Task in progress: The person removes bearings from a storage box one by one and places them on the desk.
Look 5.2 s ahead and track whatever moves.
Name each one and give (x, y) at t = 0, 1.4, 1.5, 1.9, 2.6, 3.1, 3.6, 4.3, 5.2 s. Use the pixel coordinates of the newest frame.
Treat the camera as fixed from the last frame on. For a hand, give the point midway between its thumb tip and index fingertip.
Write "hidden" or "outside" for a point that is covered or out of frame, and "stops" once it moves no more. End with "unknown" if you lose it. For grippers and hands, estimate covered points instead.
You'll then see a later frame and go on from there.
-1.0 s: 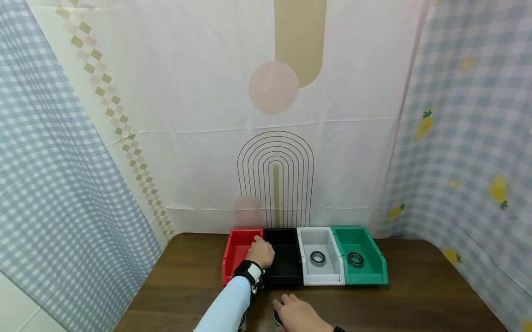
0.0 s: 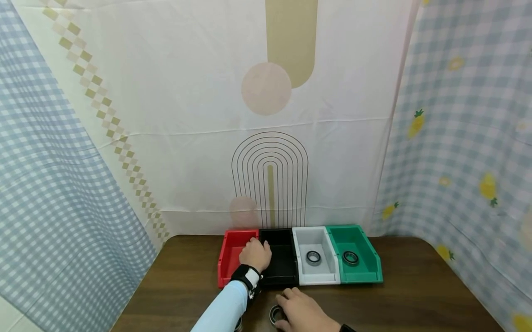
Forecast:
left hand: (263, 243) (279, 259) (281, 262) (282, 266) (286, 265) (292, 262) (299, 250) stops
right hand: (278, 313) (322, 269) (324, 267) (327, 266) (327, 267) (327, 270) (325, 269) (326, 269) (322, 270)

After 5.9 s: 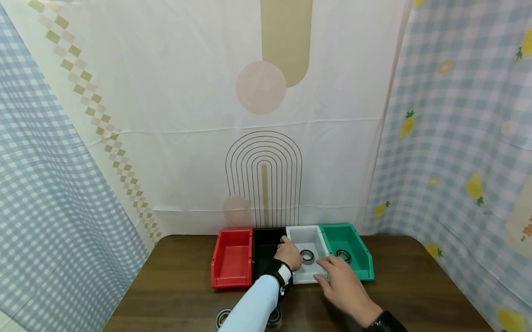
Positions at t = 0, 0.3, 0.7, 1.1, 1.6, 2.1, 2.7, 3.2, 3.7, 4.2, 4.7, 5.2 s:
black and silver ball bearing: (307, 256) (307, 256) (307, 256) (305, 256) (303, 254) (302, 254) (303, 253) (303, 254) (309, 260) (314, 290) (313, 306) (309, 315)
right hand: (316, 269) (313, 267) (309, 262) (304, 260) (302, 258) (303, 259) (303, 257) (303, 259) (310, 264) (313, 291) (310, 306) (307, 318)

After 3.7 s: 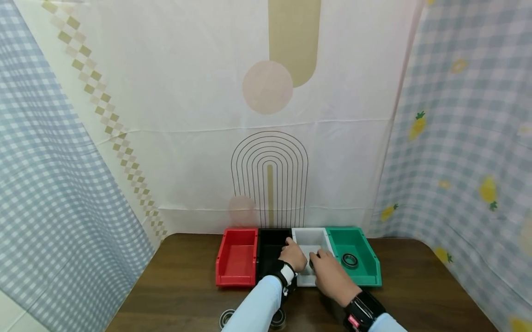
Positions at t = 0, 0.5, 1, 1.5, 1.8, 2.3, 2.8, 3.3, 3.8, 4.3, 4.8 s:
black and silver ball bearing: (313, 262) (318, 293) (318, 309) (314, 317) (313, 317) (313, 316) (315, 316) stops
left hand: (298, 249) (297, 249) (297, 250) (297, 250) (297, 249) (297, 248) (297, 248) (301, 241) (322, 264) (331, 267) (336, 248)
right hand: (315, 266) (317, 294) (315, 308) (311, 320) (310, 321) (310, 320) (309, 316) (336, 280) (358, 271) stops

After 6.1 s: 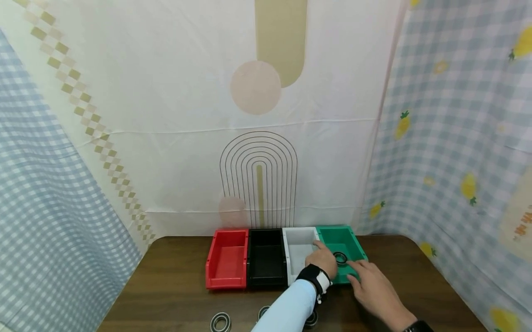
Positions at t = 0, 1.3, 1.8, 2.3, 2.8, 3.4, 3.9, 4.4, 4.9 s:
black and silver ball bearing: (339, 258) (337, 255) (336, 255) (337, 255) (337, 255) (349, 264) (351, 294) (348, 306) (347, 313)
right hand: (348, 271) (336, 258) (337, 259) (337, 261) (338, 260) (346, 262) (345, 294) (344, 308) (344, 317)

